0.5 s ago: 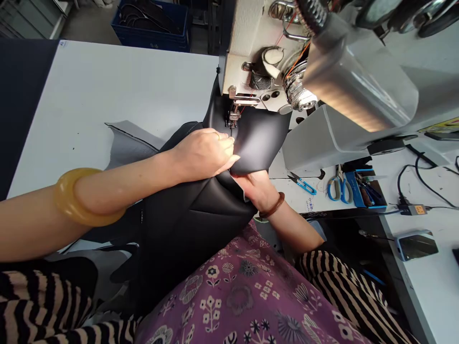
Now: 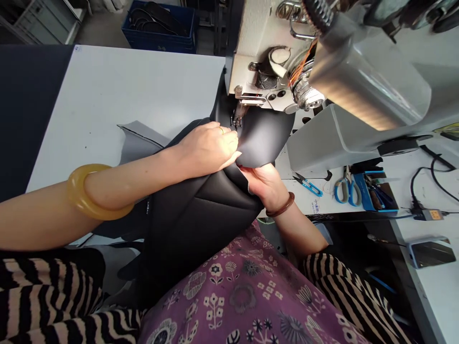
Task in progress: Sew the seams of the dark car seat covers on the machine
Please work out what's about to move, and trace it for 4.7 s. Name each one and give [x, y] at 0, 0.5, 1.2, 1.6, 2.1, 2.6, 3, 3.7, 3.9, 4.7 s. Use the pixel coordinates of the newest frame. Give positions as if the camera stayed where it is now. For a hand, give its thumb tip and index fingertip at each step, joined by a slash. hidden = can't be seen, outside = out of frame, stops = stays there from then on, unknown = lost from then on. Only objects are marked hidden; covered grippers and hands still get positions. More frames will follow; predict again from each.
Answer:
black leather car seat cover: [208, 199] [207, 195] [203, 203] [192, 208] [190, 208] [193, 201] [190, 196] [185, 186] stops
left hand: [238, 150]/[230, 145] [230, 146]/[230, 144] [233, 165]/[232, 151] [233, 180]/[223, 165] [237, 182]/[223, 165] [238, 177]/[223, 156] [238, 169]/[229, 146] [236, 156]/[229, 138] [236, 156]/[229, 137] [233, 162]/[223, 141]
right hand: [244, 128]/[226, 133] [244, 125]/[229, 134] [232, 162]/[236, 170] [226, 176]/[239, 186] [230, 143]/[230, 150] [232, 143]/[229, 147] [238, 141]/[233, 142] [251, 131]/[245, 134] [252, 130]/[245, 133] [251, 124]/[245, 129]

